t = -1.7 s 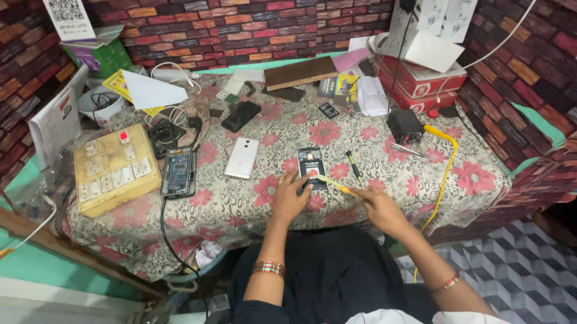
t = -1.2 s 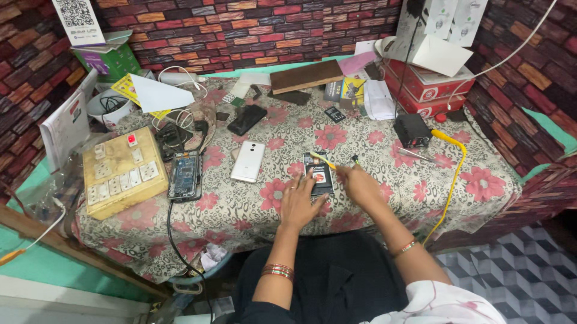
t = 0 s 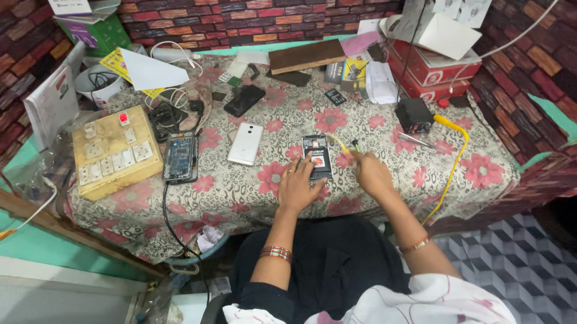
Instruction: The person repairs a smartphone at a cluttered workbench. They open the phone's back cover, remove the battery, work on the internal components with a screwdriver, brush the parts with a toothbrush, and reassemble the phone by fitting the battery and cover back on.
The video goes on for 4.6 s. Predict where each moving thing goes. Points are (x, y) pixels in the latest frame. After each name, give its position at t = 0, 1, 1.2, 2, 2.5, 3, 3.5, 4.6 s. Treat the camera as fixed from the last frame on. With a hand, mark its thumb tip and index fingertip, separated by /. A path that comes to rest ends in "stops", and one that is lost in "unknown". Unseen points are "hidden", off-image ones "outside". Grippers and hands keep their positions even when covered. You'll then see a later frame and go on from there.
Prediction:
yellow toothbrush: (343, 148) (342, 154) (323, 142) (330, 181) (393, 154) stops
white smartphone back cover: (245, 144) (245, 144) (245, 144) (245, 144) (249, 139) (315, 150) (314, 156) (317, 157)
left hand: (325, 180)/(313, 161) (324, 181)/(314, 164) (323, 181)/(316, 163) (324, 181)/(298, 146) (262, 154)/(234, 139) (330, 163)/(311, 147) (333, 175)/(310, 154) (322, 182)/(312, 165)
right hand: (359, 165)/(351, 152) (361, 171)/(352, 156) (336, 155)/(331, 145) (363, 189)/(347, 174) (393, 167)/(395, 157) (387, 169)/(394, 154) (387, 170)/(394, 154) (312, 154)/(328, 142)

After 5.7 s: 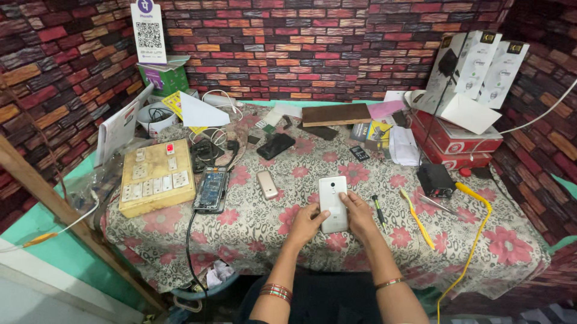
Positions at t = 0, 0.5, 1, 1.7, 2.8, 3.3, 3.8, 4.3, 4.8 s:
smartphone: (334, 204) (336, 205) (340, 207) (349, 230) (552, 232) (484, 201) (477, 204) stops
small beige keypad phone: (267, 184) (267, 184) (267, 184) (267, 184) (267, 184) (267, 184) (280, 188) (306, 210) (318, 201)
left hand: (331, 211)/(330, 208) (337, 218)/(335, 208) (340, 223)/(337, 214) (340, 231)/(343, 222) (338, 225)/(336, 216) (326, 219)/(325, 206) (294, 201)/(292, 190) (302, 215)/(302, 203) (318, 197)/(320, 191)
right hand: (341, 191)/(335, 188) (333, 188)/(334, 180) (337, 189)/(343, 185) (363, 238)/(358, 229) (563, 237)/outside (479, 209)/(511, 217) (490, 210)/(505, 212) (492, 220)/(505, 211) (323, 191)/(337, 176)

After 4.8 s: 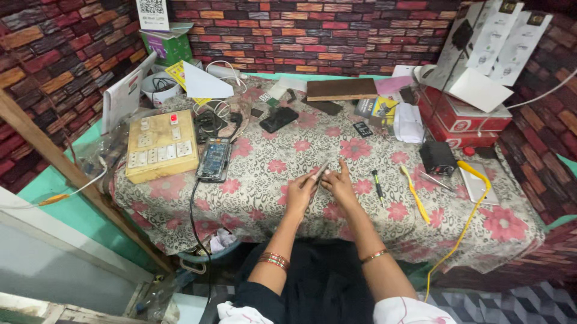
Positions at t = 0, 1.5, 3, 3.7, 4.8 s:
small beige keypad phone: (317, 175) (322, 179) (321, 181) (320, 173) (320, 186)
left hand: (319, 173)/(321, 167) (321, 187)/(324, 167) (321, 186)/(325, 167) (320, 186)/(314, 162) (318, 194)/(319, 177)
right hand: (324, 167)/(339, 153) (319, 188)/(328, 156) (319, 193)/(327, 160) (317, 192)/(325, 160) (322, 183)/(325, 165)

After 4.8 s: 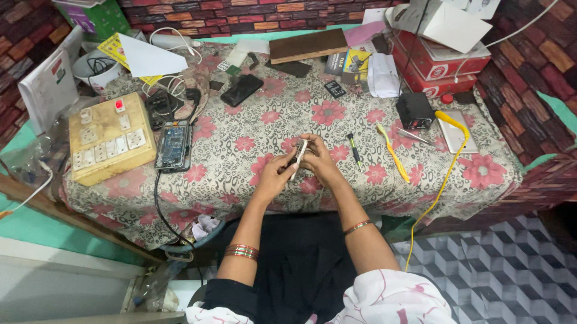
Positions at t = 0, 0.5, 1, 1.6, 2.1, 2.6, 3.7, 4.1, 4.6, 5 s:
left hand: (298, 166)/(296, 148) (300, 169)/(296, 150) (300, 170)/(297, 151) (300, 161)/(296, 143) (300, 156)/(293, 139) (298, 156)/(291, 138) (298, 153)/(296, 142) (299, 155)/(296, 140) (299, 153)/(296, 140) (304, 163)/(298, 140)
right hand: (300, 155)/(301, 134) (300, 158)/(300, 135) (311, 146)/(304, 136) (305, 145)/(306, 127) (298, 158)/(303, 129) (296, 160)/(299, 127) (293, 170)/(295, 128) (295, 171)/(295, 125) (300, 161)/(296, 126) (306, 156)/(300, 128)

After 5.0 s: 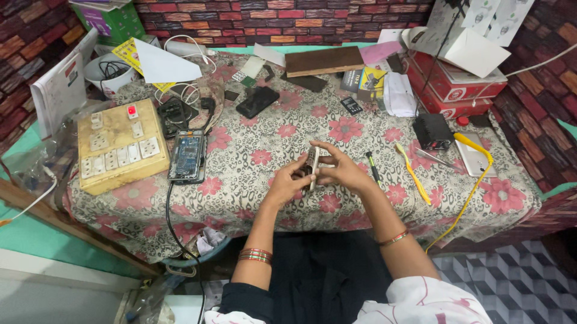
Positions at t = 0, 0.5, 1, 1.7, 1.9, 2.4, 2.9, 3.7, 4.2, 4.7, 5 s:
beige keypad phone back cover: hidden hidden (317, 162) (326, 170) (328, 173) (297, 152) (274, 160) stops
small phone battery: hidden hidden hidden (306, 160) (310, 163) (313, 165) (316, 167) (312, 176) (306, 174) (300, 171) (296, 170)
left hand: (314, 177)/(309, 153) (315, 178)/(310, 152) (313, 177)/(309, 153) (298, 161)/(303, 151) (299, 160)/(305, 154) (321, 181)/(312, 162) (318, 179)/(311, 153) (309, 173)/(307, 165) (314, 165)/(308, 157) (311, 165)/(307, 160) (296, 168)/(295, 160)
right hand: (318, 171)/(313, 142) (317, 170)/(314, 146) (316, 168)/(314, 146) (343, 158)/(342, 145) (345, 163)/(344, 149) (316, 149)/(324, 138) (326, 170)/(316, 152) (316, 196)/(317, 164) (315, 194)/(319, 153) (314, 194)/(315, 156) (310, 196)/(315, 154)

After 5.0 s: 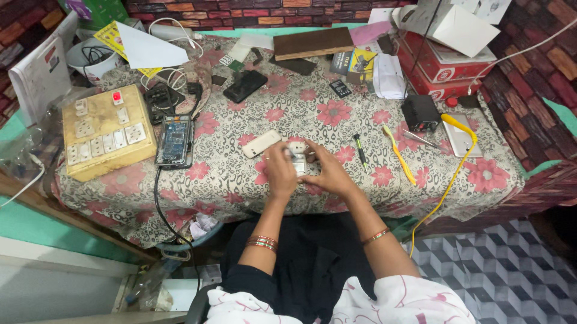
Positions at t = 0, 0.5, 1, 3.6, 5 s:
small phone battery: (287, 155) (281, 156) (275, 157) stops
black and green screwdriver: (361, 151) (361, 151) (361, 144) (345, 145) (319, 130)
left hand: (287, 153)/(285, 145) (280, 155)/(272, 139) (302, 161)/(300, 148) unknown
right hand: (301, 181)/(305, 139) (310, 166)/(313, 145) (358, 151)/(362, 135) (337, 149)/(359, 128) (312, 144)/(335, 116)

